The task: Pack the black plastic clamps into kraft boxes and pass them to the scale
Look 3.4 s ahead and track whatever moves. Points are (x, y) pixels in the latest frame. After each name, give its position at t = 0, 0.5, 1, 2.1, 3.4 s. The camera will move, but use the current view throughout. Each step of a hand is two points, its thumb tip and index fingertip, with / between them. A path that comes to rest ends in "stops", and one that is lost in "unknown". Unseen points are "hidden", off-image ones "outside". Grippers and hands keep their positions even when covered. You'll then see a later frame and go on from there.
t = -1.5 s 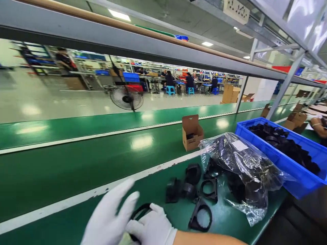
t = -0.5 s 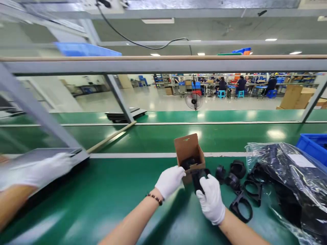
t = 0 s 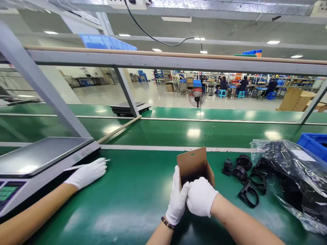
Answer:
small kraft box: (196, 174) (198, 181) (200, 187) (196, 183) (156, 168)
left hand: (186, 181)/(177, 167) (194, 180)/(183, 165) (199, 204)/(202, 180) (194, 189)/(189, 172) (169, 169)/(168, 162)
right hand: (184, 200)/(185, 195) (209, 177)/(212, 161) (208, 205)/(207, 178) (202, 202)/(200, 200) (216, 172)/(211, 164)

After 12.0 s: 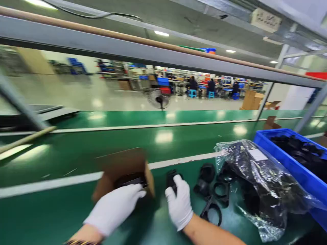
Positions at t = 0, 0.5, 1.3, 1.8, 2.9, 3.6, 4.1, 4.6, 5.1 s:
small kraft box: (125, 178) outside outside outside outside outside outside outside outside
black plastic clamp: (173, 181) (129, 236) (154, 224) (154, 235) hidden hidden hidden hidden hidden
left hand: (141, 196)/(140, 201) outside outside/(128, 219) (131, 233)/(132, 207) outside/(147, 230) (140, 240)/(134, 213) (139, 241)/(134, 212) (140, 241)/(135, 212) (138, 238)/(136, 211)
right hand: (170, 190)/(175, 177) outside/(138, 225) outside (172, 216)/(176, 191) outside/(156, 235) (150, 243)/(153, 236) (175, 219)/(169, 218) outside (158, 240)/(157, 223)

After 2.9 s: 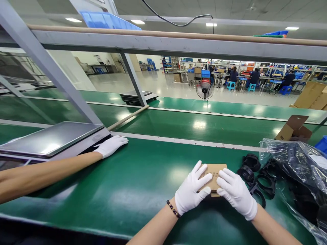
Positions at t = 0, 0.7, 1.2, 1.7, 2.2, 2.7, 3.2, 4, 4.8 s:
small kraft box: (214, 180) (212, 182) (206, 179) (208, 176) (218, 174) (186, 160) outside stops
small kraft box: (293, 131) (293, 131) (293, 131) (293, 131) (293, 131) (293, 131) (293, 131) (245, 133) (206, 187)
black plastic clamp: (246, 174) (246, 174) (246, 174) (246, 174) (246, 174) (245, 172) (245, 171) (223, 179) (202, 179)
left hand: (206, 189)/(211, 176) (205, 181)/(201, 164) (205, 181)/(201, 164) (206, 181)/(202, 164) (204, 179)/(202, 163) (185, 165)/(187, 158) (205, 149)/(206, 141) (215, 140)/(212, 141) (195, 182)/(191, 164)
right hand: (222, 191)/(217, 182) (215, 183)/(216, 181) (233, 177)/(227, 175) (219, 192)/(212, 186) (218, 186)/(219, 174) (232, 167)/(231, 161) (243, 165)/(240, 167) (223, 193)/(222, 180) (195, 200)/(195, 195)

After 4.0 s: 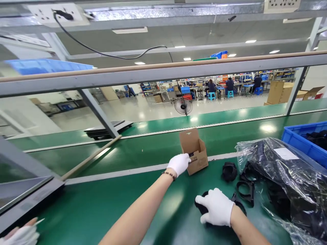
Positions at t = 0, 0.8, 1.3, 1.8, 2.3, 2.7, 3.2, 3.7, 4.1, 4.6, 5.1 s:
small kraft box: (195, 153) (145, 229) (148, 239) outside (161, 238) (167, 230) (174, 226) (165, 215) (49, 211) stops
black plastic clamp: (203, 203) (163, 222) (172, 228) hidden hidden hidden hidden hidden hidden hidden hidden
black plastic clamp: (238, 204) (238, 204) (238, 204) (238, 204) (238, 204) (238, 204) (238, 204) (238, 204) (230, 207) (210, 208) (206, 201)
left hand: (190, 160)/(188, 161) (162, 223)/(160, 199) (168, 225)/(163, 201) outside/(174, 220) (166, 240)/(175, 223) (170, 233)/(164, 204) (170, 231)/(166, 204) (184, 222)/(190, 207) (145, 191)/(147, 181) (198, 195)/(202, 191) (189, 188)/(196, 188)
right hand: (201, 222)/(200, 206) outside/(164, 240) (194, 207)/(198, 185) outside/(186, 214) (191, 241)/(185, 229) outside/(173, 240) (181, 241)/(173, 231) (191, 219)/(187, 203) (220, 216)/(221, 213) (210, 183)/(210, 179) (202, 213)/(196, 202)

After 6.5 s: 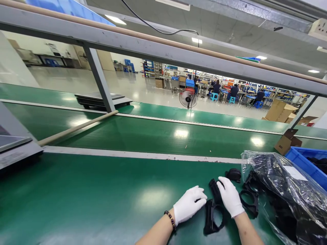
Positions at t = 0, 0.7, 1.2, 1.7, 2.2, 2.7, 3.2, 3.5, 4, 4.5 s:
black plastic clamp: (234, 176) (226, 168) (210, 168) stops
black plastic clamp: (214, 218) (214, 218) (214, 218) (214, 218) (214, 218) (214, 218) (214, 218) (214, 214) (189, 204) (188, 200)
black plastic clamp: (249, 201) (249, 201) (249, 201) (236, 201) stops
black plastic clamp: (251, 182) (251, 182) (251, 182) (251, 182) (252, 177) (217, 170) (225, 171) stops
left hand: (206, 201)/(209, 205) (204, 194)/(207, 198) (204, 193)/(207, 195) (203, 193)/(205, 193) (204, 193)/(206, 194) (198, 185)/(202, 188) (200, 186)/(204, 188) (200, 185)/(203, 185) (187, 175)/(189, 172) (215, 154)/(215, 147)
right hand: (219, 182)/(218, 179) (229, 163)/(229, 163) (260, 187)/(253, 184) (233, 195)/(241, 205) (242, 177)/(244, 175) (203, 156)/(206, 155) (209, 172)/(209, 178) (205, 230)/(206, 221) (184, 214)/(184, 205) (181, 215)/(182, 203)

